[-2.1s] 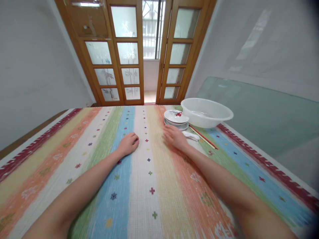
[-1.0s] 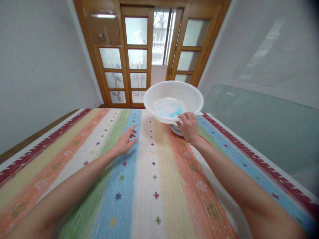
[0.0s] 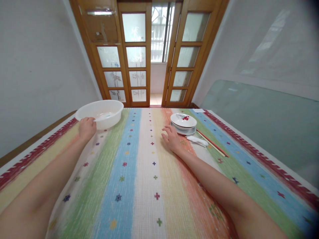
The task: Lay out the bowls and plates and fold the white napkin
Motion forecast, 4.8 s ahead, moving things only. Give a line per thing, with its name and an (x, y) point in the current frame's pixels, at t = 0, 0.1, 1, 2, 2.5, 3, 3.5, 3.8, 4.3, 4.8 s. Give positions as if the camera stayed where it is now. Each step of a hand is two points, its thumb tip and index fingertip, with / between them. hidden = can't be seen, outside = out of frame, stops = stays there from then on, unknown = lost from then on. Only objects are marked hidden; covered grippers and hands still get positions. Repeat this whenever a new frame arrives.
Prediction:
white plate with red flowers: (183, 120) (183, 120) (186, 120) (145, 130) (135, 133) (124, 121) (122, 118) stops
shallow white bowl: (183, 127) (183, 127) (183, 127) (183, 127) (183, 127) (183, 127) (183, 127) (183, 127) (186, 122) (151, 131)
left hand: (96, 122)/(96, 121) (93, 121)/(92, 120) (109, 128)/(111, 125) (136, 142)/(139, 136) (135, 145)/(135, 145) (124, 128)/(124, 130) (122, 126)/(121, 127) (121, 127)/(121, 128) (122, 128)/(124, 125) (140, 141)/(146, 136)
right hand: (164, 135)/(162, 131) (164, 134)/(163, 131) (185, 126)/(183, 126) (150, 143)/(149, 143) (142, 144)/(139, 143) (151, 145)/(148, 141) (151, 145)/(149, 143) (166, 131)/(164, 129) (182, 128)/(182, 129) (156, 142)/(154, 143)

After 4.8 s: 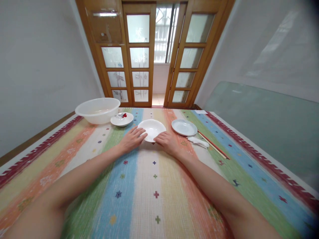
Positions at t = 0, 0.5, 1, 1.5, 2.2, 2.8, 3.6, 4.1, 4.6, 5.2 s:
shallow white bowl: (152, 129) (110, 135) (94, 132) (79, 129) stops
pale blue plate: (184, 127) (184, 127) (183, 128) (171, 129) (129, 143) (106, 135) (106, 130) stops
red and cream chopsticks: (213, 145) (213, 145) (213, 145) (213, 145) (213, 145) (213, 145) (213, 145) (213, 145) (202, 135) (200, 139)
left hand: (141, 140)/(147, 136) (103, 149)/(108, 147) unknown
right hand: (157, 141)/(155, 143) (163, 135)/(160, 132) (179, 133)/(178, 133) (166, 138)/(165, 139) (151, 147)/(145, 146) (155, 144)/(151, 145) (155, 145)/(151, 146) (188, 127)/(187, 128) (201, 138)/(205, 140) (196, 138)/(197, 138)

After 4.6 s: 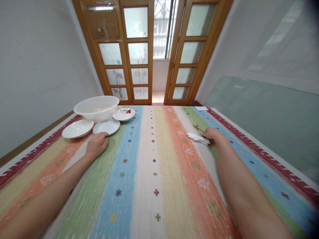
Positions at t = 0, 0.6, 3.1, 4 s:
red and cream chopsticks: (203, 132) (200, 136) (84, 142) (85, 143)
white paper napkin: (198, 138) (198, 138) (178, 137) (153, 139)
left hand: (107, 139)/(109, 136) (125, 146)/(128, 145) (82, 149)/(81, 144) (151, 139)/(150, 133)
right hand: (202, 134)/(205, 136) (196, 135)/(198, 135) (180, 141)/(179, 139) (155, 136)/(156, 137)

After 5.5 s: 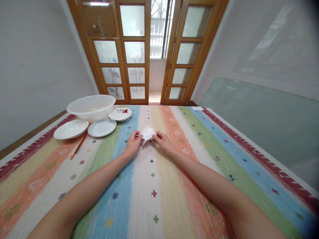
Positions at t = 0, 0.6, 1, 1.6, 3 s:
white paper napkin: (148, 134) (146, 130) (145, 134) (151, 140) (147, 144)
left hand: (143, 135)/(141, 135) (136, 130)/(133, 132) (135, 131)/(133, 132) (154, 143)/(151, 136) (149, 137)/(147, 138)

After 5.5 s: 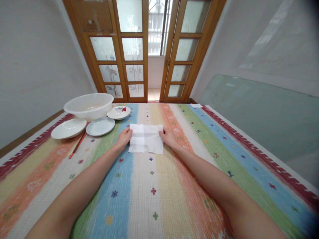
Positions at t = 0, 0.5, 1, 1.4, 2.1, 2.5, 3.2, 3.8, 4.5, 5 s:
white paper napkin: (146, 138) (149, 139) (147, 137) (146, 135) (146, 137) (145, 137) (146, 138) (152, 148) stops
white paper napkin: hidden hidden hidden hidden (127, 126) (120, 123) (107, 115) (145, 136) stops
left hand: (133, 131)/(134, 132) (141, 137)/(140, 136) (141, 145)/(138, 145) (141, 148)/(140, 148) (118, 120)/(118, 120) (106, 113)/(111, 110) (99, 103)/(99, 104) (136, 121)/(141, 121) (141, 132)/(144, 132) (134, 131)/(136, 132)
right hand: (160, 132)/(161, 135) (160, 131)/(161, 129) (148, 147)/(148, 140) (147, 149)/(144, 145) (148, 151)/(144, 146) (148, 152)/(145, 146) (150, 135)/(149, 132) (156, 130)/(157, 131) (154, 144)/(156, 143) (159, 140)/(161, 137)

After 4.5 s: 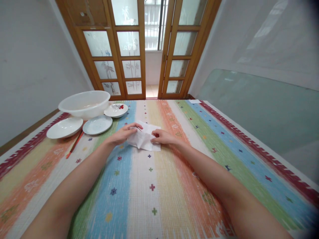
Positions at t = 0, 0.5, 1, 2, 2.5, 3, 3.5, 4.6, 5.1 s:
white paper napkin: (154, 145) (154, 145) (154, 145) (154, 145) (154, 145) (144, 132) (141, 136) (142, 137) (139, 139)
white paper napkin: (141, 138) (143, 136) (144, 132) (144, 142) (144, 142) (145, 142) hidden hidden hidden
left hand: (138, 130)/(142, 129) (132, 129)/(134, 130) (128, 137)/(134, 136) (127, 142)/(130, 144) (127, 143)/(130, 144) (131, 148)/(133, 146) (131, 143)/(134, 142) (132, 137)/(133, 134) (139, 136)/(138, 135)
right hand: (152, 141)/(155, 140) (158, 137)/(159, 134) (161, 136)/(160, 134) (160, 150)/(158, 151) (159, 149)/(158, 151) (159, 151)/(157, 148) (160, 144)/(158, 144) (152, 130)/(150, 127) (146, 143)/(145, 140)

